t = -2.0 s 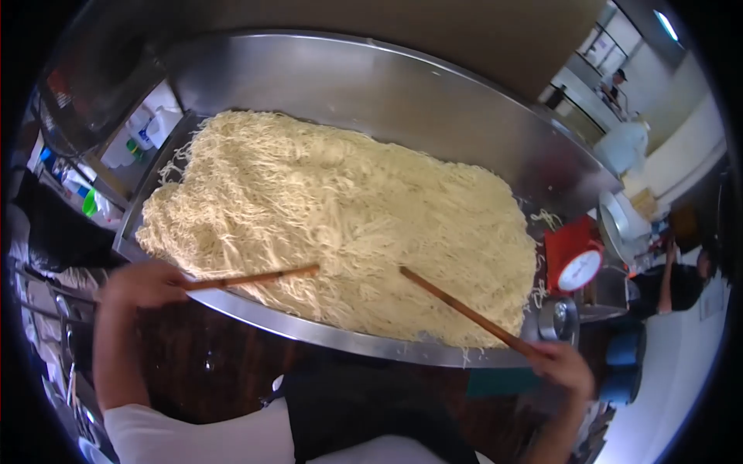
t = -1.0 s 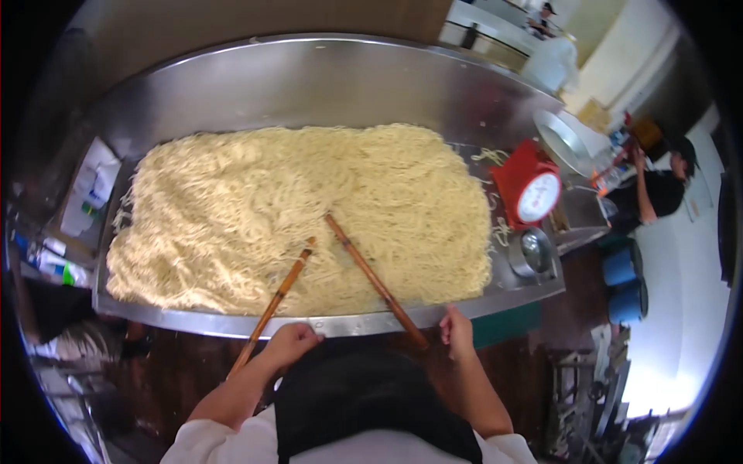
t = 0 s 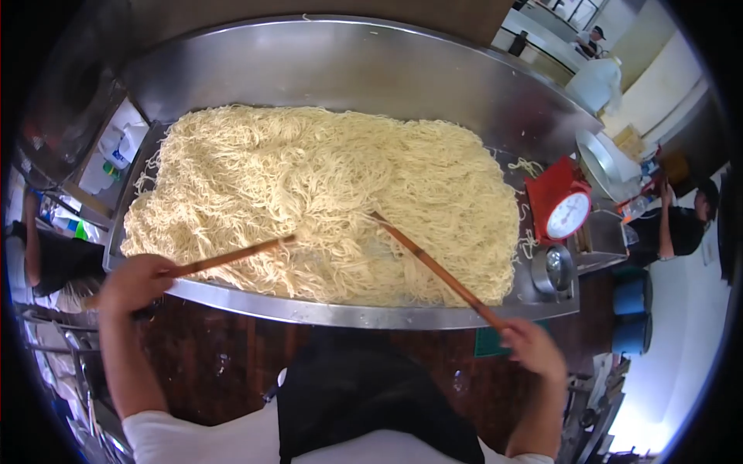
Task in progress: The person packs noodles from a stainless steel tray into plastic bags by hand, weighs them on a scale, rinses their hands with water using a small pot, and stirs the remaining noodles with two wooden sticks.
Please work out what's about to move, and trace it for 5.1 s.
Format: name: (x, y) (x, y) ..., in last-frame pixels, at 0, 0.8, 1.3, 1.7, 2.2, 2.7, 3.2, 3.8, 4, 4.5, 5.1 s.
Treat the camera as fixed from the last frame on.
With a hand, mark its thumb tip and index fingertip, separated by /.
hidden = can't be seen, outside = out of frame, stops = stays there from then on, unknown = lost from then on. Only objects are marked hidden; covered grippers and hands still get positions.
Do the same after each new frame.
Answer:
wooden stick: (192, 268) (208, 239) (280, 307) stops
wooden stick: (445, 275) (509, 285) (400, 281) stops
left hand: (174, 284)/(176, 273) (193, 254)/(195, 251) (266, 291)/(257, 286) (267, 304)/(268, 312) (328, 324)/(318, 333) (326, 310)/(318, 322) (328, 308)/(322, 321) (327, 308)/(321, 321) (327, 308)/(322, 321) (327, 306)/(322, 320) (348, 302)/(344, 258)
right hand: (505, 336)/(501, 330) (572, 336)/(567, 326) (434, 303)/(430, 307) (476, 292)/(469, 319) (466, 295)/(460, 315) (463, 296)/(458, 316) (464, 298)/(460, 317) (460, 299)/(456, 319) (461, 299)/(457, 318) (461, 297)/(459, 316) (435, 303)/(452, 276)

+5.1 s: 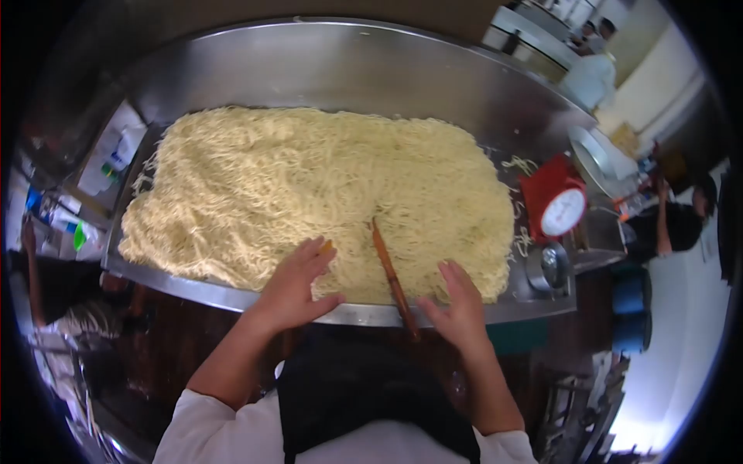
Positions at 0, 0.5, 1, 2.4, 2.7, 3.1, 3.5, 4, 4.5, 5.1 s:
wooden stick: (324, 251) (324, 251) (276, 298) (143, 227) (98, 264) (124, 266) (95, 272) (160, 207) (168, 251) (157, 306)
wooden stick: (392, 280) (392, 280) (390, 281) (248, 144) (250, 166) (231, 226) (350, 172) (421, 187) (441, 203) (408, 207)
pile of yellow noodles: (322, 200) (322, 200) (322, 200) (239, 197) (219, 203) (258, 199) (251, 204) (258, 190) (269, 199) (237, 207)
left hand: (337, 298)/(333, 254) (335, 299)/(331, 256) (280, 311)/(266, 306) (157, 202)/(159, 207) (103, 252)/(107, 257) (129, 253)/(130, 258) (100, 265)/(104, 267) (180, 193)/(181, 195) (189, 242)/(187, 246) (179, 292)/(180, 290)
right hand: (425, 299)/(443, 272) (408, 305)/(433, 265) (398, 331)/(405, 316) (248, 151)/(251, 145) (257, 170)/(255, 157) (245, 230)/(246, 217) (379, 186)/(377, 178) (497, 209)/(487, 190) (507, 233)/(500, 221) (496, 208)/(488, 192)

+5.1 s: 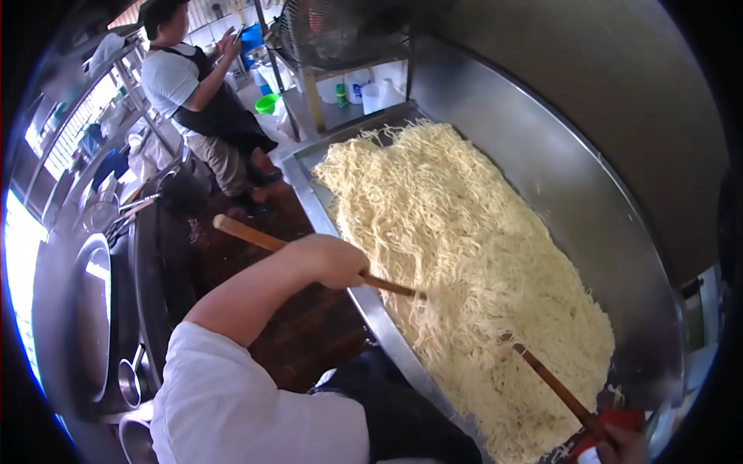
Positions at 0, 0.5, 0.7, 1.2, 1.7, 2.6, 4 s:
wooden stick: (322, 262) (314, 273) (313, 282) (319, 287) (322, 291) hidden (312, 276)
wooden stick: (562, 392) (552, 379) (547, 365) (548, 366) (548, 372) (545, 375) (553, 391)
left hand: (363, 285)/(359, 278) (345, 287)/(344, 278) (342, 293)/(340, 286) (349, 298)/(347, 290) (352, 301)/(349, 293) unknown
right hand: (601, 443)/(604, 428) (606, 393)/(617, 383) (607, 364)/(622, 356) (608, 360)/(625, 354) (607, 367)/(624, 363) (606, 370)/(623, 368) (591, 417)/(604, 407)

